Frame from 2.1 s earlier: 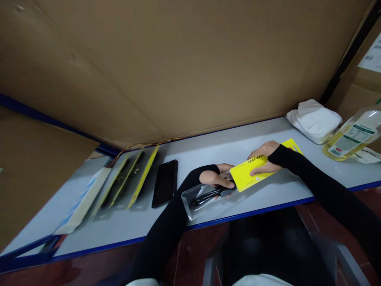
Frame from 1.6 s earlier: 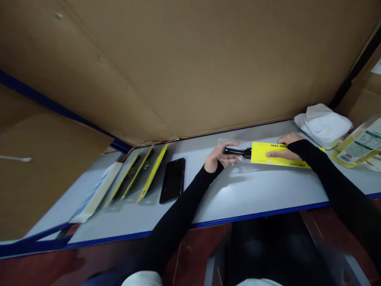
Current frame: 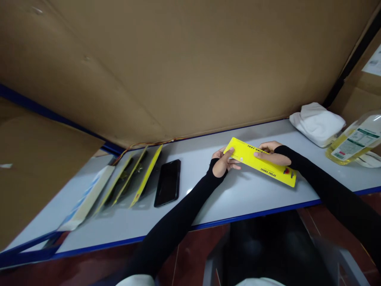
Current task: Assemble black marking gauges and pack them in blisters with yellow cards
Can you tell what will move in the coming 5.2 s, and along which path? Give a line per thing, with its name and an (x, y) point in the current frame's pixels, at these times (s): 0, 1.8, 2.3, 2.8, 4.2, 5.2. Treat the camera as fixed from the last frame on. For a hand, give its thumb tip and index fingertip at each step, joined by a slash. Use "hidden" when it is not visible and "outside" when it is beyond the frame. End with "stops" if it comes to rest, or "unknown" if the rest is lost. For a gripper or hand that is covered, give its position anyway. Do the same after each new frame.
yellow backing card: (261, 161) hidden (235, 170) hidden (252, 137) (239, 139)
yellow backing card: (147, 175) (124, 175) (219, 147) (226, 155) hidden (232, 157)
left hand: (237, 147)/(237, 147) (168, 154)/(164, 151) (222, 151)/(231, 144) (239, 158)/(239, 150) unknown

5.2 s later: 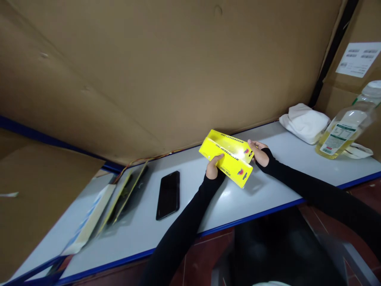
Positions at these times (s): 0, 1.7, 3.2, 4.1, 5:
yellow backing card: (232, 145) (252, 135) stops
yellow backing card: (226, 162) (214, 152) (248, 142) (252, 138) (252, 138)
black marking gauge: hidden hidden (203, 156) (229, 163) (232, 163)
left hand: (223, 153)/(222, 149) (214, 150)/(206, 144) (197, 151)/(206, 145) (224, 152)/(228, 153) (226, 151)/(232, 154)
right hand: (244, 139)/(247, 146) (250, 134)/(258, 132) (266, 127)/(271, 131) (230, 167)/(226, 156) (232, 173)/(235, 166)

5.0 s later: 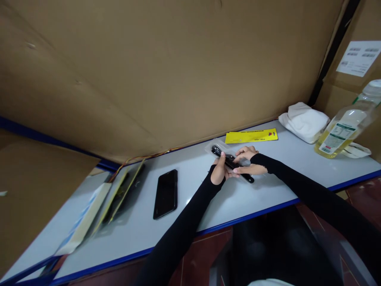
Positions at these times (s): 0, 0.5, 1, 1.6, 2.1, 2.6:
clear plastic blister: (229, 160) (231, 160) (230, 167) (230, 175) (225, 167) (208, 157)
black marking gauge: hidden hidden hidden (233, 161) (234, 152) (240, 153)
black marking gauge: (232, 162) (232, 160) (251, 150) (250, 158) (258, 162) (258, 162)
right hand: (231, 172)/(234, 165) (234, 161)/(236, 165) (254, 150)/(260, 155) (255, 155)/(255, 151) (235, 161)/(239, 147) (238, 154)/(243, 148)

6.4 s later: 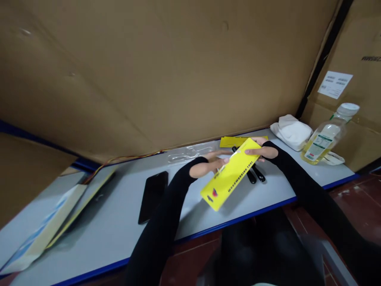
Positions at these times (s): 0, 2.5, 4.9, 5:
yellow backing card: (231, 174) (248, 141) stops
clear plastic blister: hidden (232, 159) (186, 148) (186, 148)
black marking gauge: hidden (235, 161) (243, 165) (243, 165)
right hand: (243, 156)/(244, 151) (229, 144)/(225, 149) (252, 159)/(254, 153) (248, 158)/(256, 152)

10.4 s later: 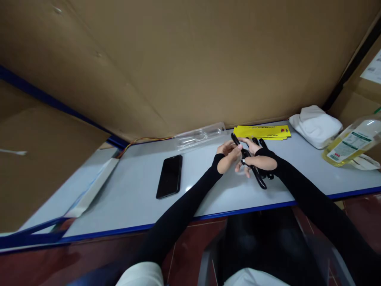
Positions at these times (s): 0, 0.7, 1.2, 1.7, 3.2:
black marking gauge: (248, 160) (237, 151) (240, 152) (241, 150) (236, 148)
right hand: (242, 164)/(233, 142) (230, 153)/(241, 143) (238, 153)/(241, 154) (236, 156)/(241, 155) (233, 153)/(237, 152)

